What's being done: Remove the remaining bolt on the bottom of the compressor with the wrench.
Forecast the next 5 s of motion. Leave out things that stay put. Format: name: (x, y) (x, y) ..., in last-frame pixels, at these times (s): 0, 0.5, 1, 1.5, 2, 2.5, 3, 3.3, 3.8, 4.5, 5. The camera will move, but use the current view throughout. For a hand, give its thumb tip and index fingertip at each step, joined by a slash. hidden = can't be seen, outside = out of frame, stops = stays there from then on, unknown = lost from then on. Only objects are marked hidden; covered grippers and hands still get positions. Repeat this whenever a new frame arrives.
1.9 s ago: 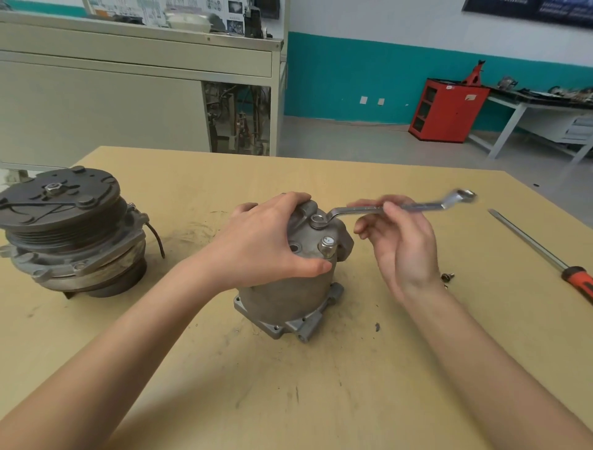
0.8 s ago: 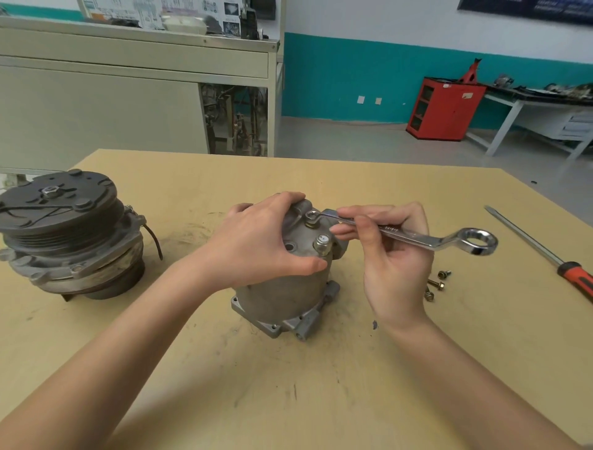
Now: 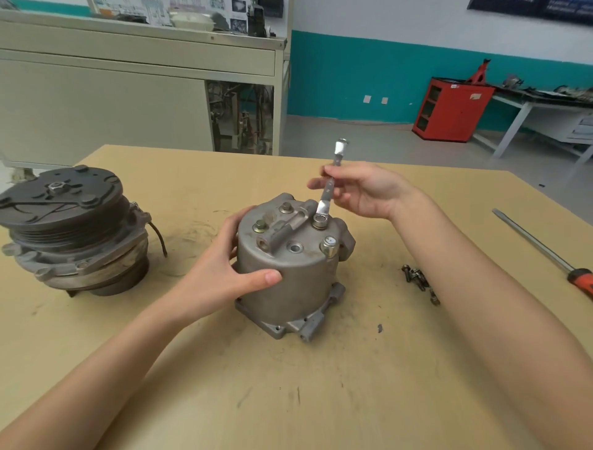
silver offset ring wrench: (330, 183) (409, 191) (399, 247) (404, 231) (335, 160) (408, 222) (389, 195) (329, 180) (412, 197) (352, 183) (364, 176)
right hand: (326, 171)/(325, 173) (393, 178)/(380, 182) (379, 236)/(375, 232) (391, 218)/(383, 219) (329, 144)/(326, 146) (381, 203)/(373, 204) (380, 184)/(380, 187) (322, 164)/(316, 168) (384, 177)/(371, 185) (348, 173)/(344, 172) (366, 164)/(355, 162)

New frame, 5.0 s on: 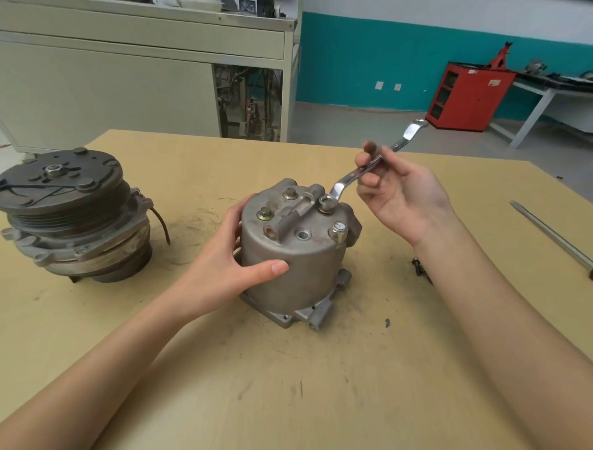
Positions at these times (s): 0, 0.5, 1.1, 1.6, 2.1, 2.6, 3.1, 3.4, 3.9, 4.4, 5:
silver offset ring wrench: (373, 163) (434, 208) (413, 238) (330, 157) (433, 177) (417, 220) (360, 167) (340, 155) (437, 135) (405, 243) (336, 167)
right hand: (377, 150)/(365, 148) (406, 186)/(401, 194) (383, 215)/(379, 219) (324, 141)/(309, 139) (409, 158)/(414, 167) (392, 208)/(386, 204) (361, 160)/(353, 150) (336, 137)/(322, 132) (428, 107)/(410, 126) (381, 216)/(377, 210) (330, 153)/(319, 152)

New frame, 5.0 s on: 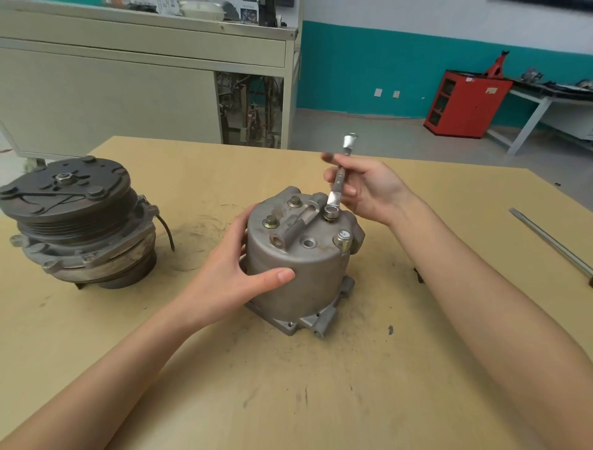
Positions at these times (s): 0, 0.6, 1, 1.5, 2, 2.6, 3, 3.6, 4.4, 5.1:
silver offset ring wrench: (340, 175) (374, 181) (345, 199) (433, 125) (399, 251) (361, 173) (347, 162) (437, 204) (390, 192) (423, 149)
right hand: (334, 161)/(323, 161) (330, 189)/(345, 195) (319, 211)/(328, 210) (421, 113)/(405, 131) (381, 235)/(369, 218) (360, 167)/(355, 158) (343, 146)/(340, 148) (403, 184)/(391, 174) (386, 188)/(387, 183) (413, 133)/(403, 144)

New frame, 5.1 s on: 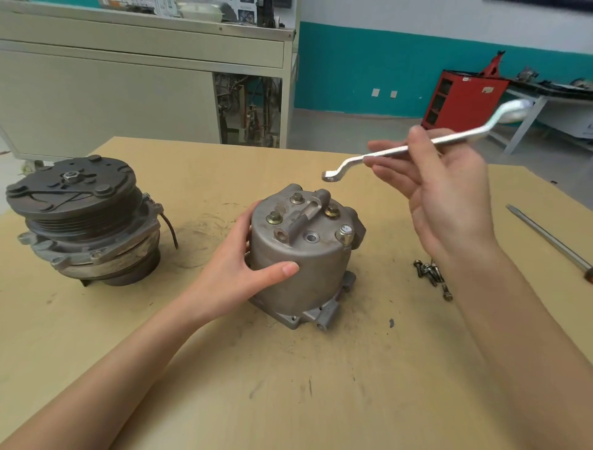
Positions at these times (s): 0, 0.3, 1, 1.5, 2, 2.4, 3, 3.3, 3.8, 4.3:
silver offset ring wrench: (422, 145) (402, 237) (379, 179) (367, 142) (393, 233) (407, 240) (473, 229) (501, 237) (476, 312) (476, 307)
gray cylindrical compressor housing: (302, 259) (303, 259) (303, 259) (303, 259) (304, 259) (304, 259) (305, 262) (338, 279) (349, 285) (332, 285)
brass hex flange bolt: (274, 217) (274, 217) (274, 217) (274, 217) (274, 217) (274, 217) (274, 217) (324, 253) (346, 257) (363, 259)
left hand: (298, 265)/(274, 193) (299, 265)/(278, 197) (297, 265)/(275, 197) (298, 264)/(274, 194) (295, 263)/(274, 195) (295, 263)/(276, 196) (306, 260)/(298, 161) (391, 284)/(299, 182) (349, 298)/(375, 204) (361, 295)/(350, 239)
right hand: (411, 129)/(402, 141) (364, 215)/(371, 217) (375, 174)/(378, 166) (348, 112)/(334, 121) (369, 224)/(369, 237) (389, 224)/(383, 237) (449, 221)/(443, 218) (483, 222)/(467, 217) (457, 287)/(439, 278) (462, 294)/(446, 280)

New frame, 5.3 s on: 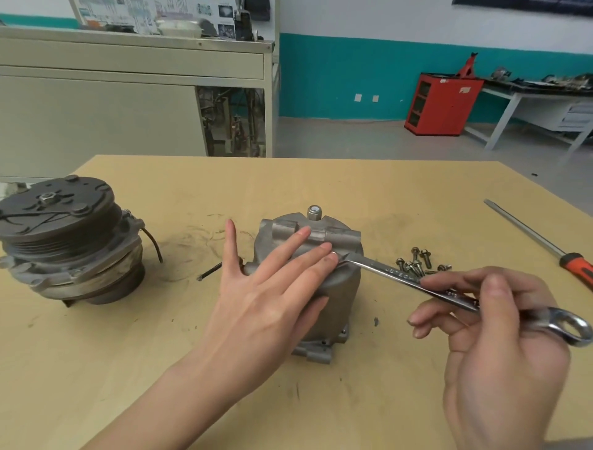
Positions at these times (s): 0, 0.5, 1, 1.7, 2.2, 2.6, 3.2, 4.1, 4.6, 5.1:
silver offset ring wrench: (445, 295) (437, 276) (382, 206) (382, 235) (383, 276) (383, 195) (291, 187) (291, 177) (299, 217) (317, 306)
gray cylindrical compressor housing: (308, 288) (310, 284) (309, 281) (304, 282) (309, 259) (308, 259) (308, 260) (309, 261) (306, 262) (306, 253)
brass hex flange bolt: (337, 259) (334, 253) (333, 253) (332, 246) (332, 236) (336, 225) (332, 231) (332, 227) hidden hidden
left hand: (320, 289)/(328, 258) (325, 288)/(287, 198) (326, 285)/(288, 207) (300, 279)/(291, 231) (314, 256)/(294, 200) (316, 253)/(292, 195) (315, 253)/(288, 195) (313, 254)/(293, 197) (313, 256)/(293, 214) (302, 258)/(292, 207)
right hand: (496, 281)/(476, 291) (474, 270)/(470, 265) (385, 154)/(390, 160) (176, 182)/(178, 173) (401, 292)/(405, 315) (399, 167)/(400, 169) (240, 147)/(245, 149) (245, 131)/(246, 145) (186, 182)/(193, 175) (262, 335)/(278, 294)

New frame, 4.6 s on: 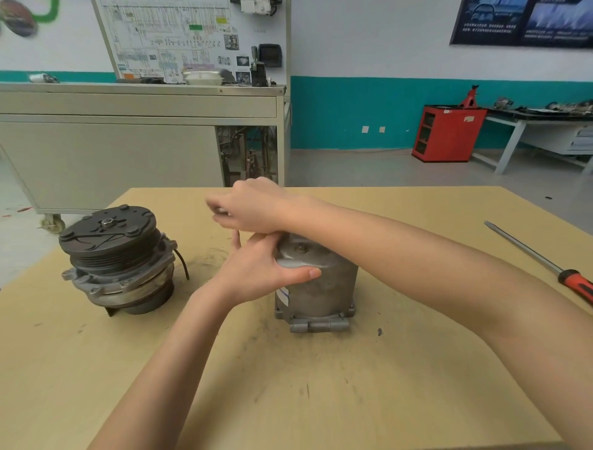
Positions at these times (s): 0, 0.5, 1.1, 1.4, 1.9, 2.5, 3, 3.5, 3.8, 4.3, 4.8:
silver offset ring wrench: (308, 235) (321, 300) (403, 234) (350, 207) (326, 237) (398, 285) (400, 223) (303, 206) (333, 219) (411, 252) (314, 206)
left hand: (320, 268)/(303, 234) (311, 270)/(302, 228) (318, 264)/(299, 218) (318, 266)/(300, 220) (320, 269)/(303, 225) (319, 266)/(301, 221) (301, 251)/(288, 205) (243, 249)/(250, 246) (248, 258)/(257, 253) (248, 261)/(254, 262) (245, 266)/(249, 261)
right hand: (214, 208)/(219, 203) (279, 315)/(290, 294) (433, 214)/(427, 215) (346, 171)/(343, 187) (255, 181)/(251, 174) (427, 302)/(424, 324) (424, 197)/(422, 208) (266, 178)/(277, 183) (215, 265)/(220, 268) (467, 252)/(456, 274) (280, 174)/(293, 178)

